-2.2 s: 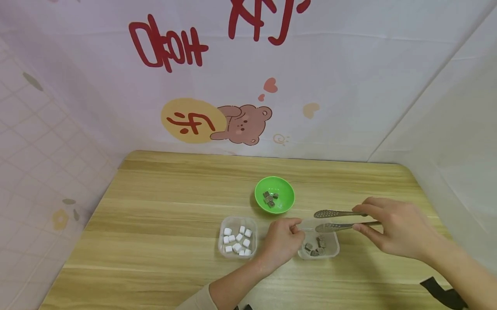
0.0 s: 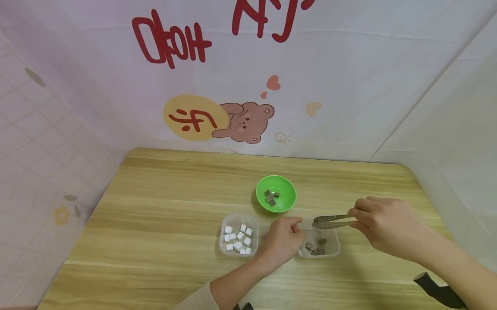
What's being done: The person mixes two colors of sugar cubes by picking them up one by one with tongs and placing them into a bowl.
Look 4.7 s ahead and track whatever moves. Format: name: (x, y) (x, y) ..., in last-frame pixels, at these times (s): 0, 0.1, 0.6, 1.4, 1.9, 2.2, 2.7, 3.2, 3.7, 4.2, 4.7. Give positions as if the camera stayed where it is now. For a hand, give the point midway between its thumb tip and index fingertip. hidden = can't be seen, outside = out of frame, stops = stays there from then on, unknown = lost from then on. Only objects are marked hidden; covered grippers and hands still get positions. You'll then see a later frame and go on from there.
metal tongs: (342, 220) (342, 220) (333, 202) (322, 195) (339, 203) (347, 210) (344, 224) (335, 233) (329, 238) (331, 235) (335, 233)
brown sugar cube: (316, 225) (315, 224) (303, 203) (278, 197) stops
right hand: (355, 223) (355, 222) (346, 206) (331, 199) (347, 206) (355, 211) (353, 225) (355, 239) (355, 239) (351, 239) (346, 237)

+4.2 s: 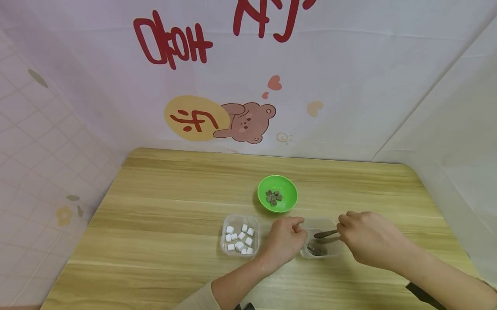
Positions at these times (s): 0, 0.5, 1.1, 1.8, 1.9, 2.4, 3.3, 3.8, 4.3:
metal tongs: (332, 235) (337, 234) (350, 219) (343, 227) (340, 229) (332, 231) (343, 223) (332, 206) (316, 199)
brown sugar cube: (318, 239) (312, 236) (312, 232) (312, 232) (312, 232) (313, 233) (313, 223) (301, 204) (279, 200)
right hand: (353, 239) (348, 237) (361, 225) (353, 229) (348, 230) (347, 237) (353, 227) (341, 210) (325, 202)

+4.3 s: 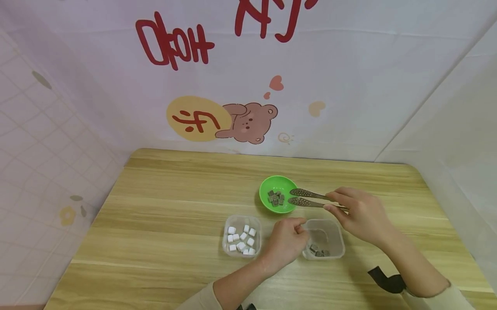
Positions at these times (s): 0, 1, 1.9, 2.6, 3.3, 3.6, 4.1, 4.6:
metal tongs: (318, 200) (349, 212) (341, 230) (333, 236) (339, 230) (344, 225) (341, 210) (321, 200)
brown sugar cube: (314, 248) (314, 248) (314, 248) (314, 245) (314, 236) (314, 229) (311, 211) (292, 200)
right hand: (327, 203) (357, 215) (349, 235) (348, 243) (349, 237) (355, 232) (351, 215) (329, 205)

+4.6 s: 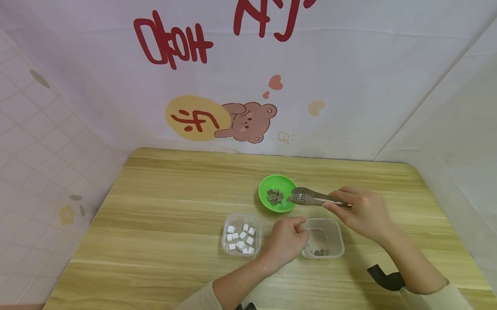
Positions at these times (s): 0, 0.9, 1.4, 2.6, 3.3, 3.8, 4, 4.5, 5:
metal tongs: (320, 199) (342, 205) (351, 215) (339, 235) (332, 237) (335, 236) (340, 234) (350, 226) (335, 205)
brown sugar cube: (291, 199) (280, 204) (280, 204) hidden hidden hidden hidden hidden hidden
brown sugar cube: hidden hidden hidden hidden hidden (311, 239) (312, 236) (318, 224) (304, 202)
right hand: (328, 204) (348, 209) (359, 218) (346, 238) (339, 241) (343, 239) (350, 239) (364, 232) (347, 210)

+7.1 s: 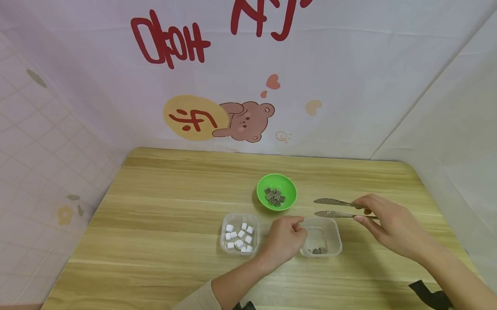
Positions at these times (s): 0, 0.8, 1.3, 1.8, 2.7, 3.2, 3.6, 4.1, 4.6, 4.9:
metal tongs: (347, 209) (338, 228) (329, 235) (326, 240) (337, 231) (346, 223) (339, 208) (325, 195) (315, 194) (318, 194)
brown sugar cube: hidden hidden hidden hidden (310, 236) (315, 224) (309, 208) (296, 192) (288, 194) hidden
right hand: (354, 213) (344, 228) (341, 237) (337, 243) (346, 234) (357, 226) (351, 212) (334, 198) (322, 196) (325, 196)

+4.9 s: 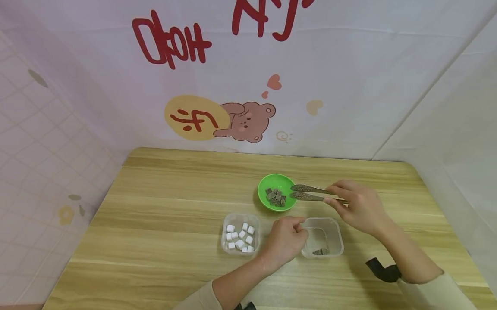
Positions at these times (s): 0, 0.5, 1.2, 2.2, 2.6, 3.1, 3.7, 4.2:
metal tongs: (319, 195) (332, 199) (346, 216) (337, 236) (332, 239) (331, 237) (338, 228) (344, 219)
brown sugar cube: (317, 252) (317, 252) (317, 252) (317, 252) (317, 252) (313, 245) (313, 233) (315, 221)
right hand: (326, 196) (340, 202) (355, 215) (350, 240) (347, 243) (344, 240) (347, 231) (354, 221)

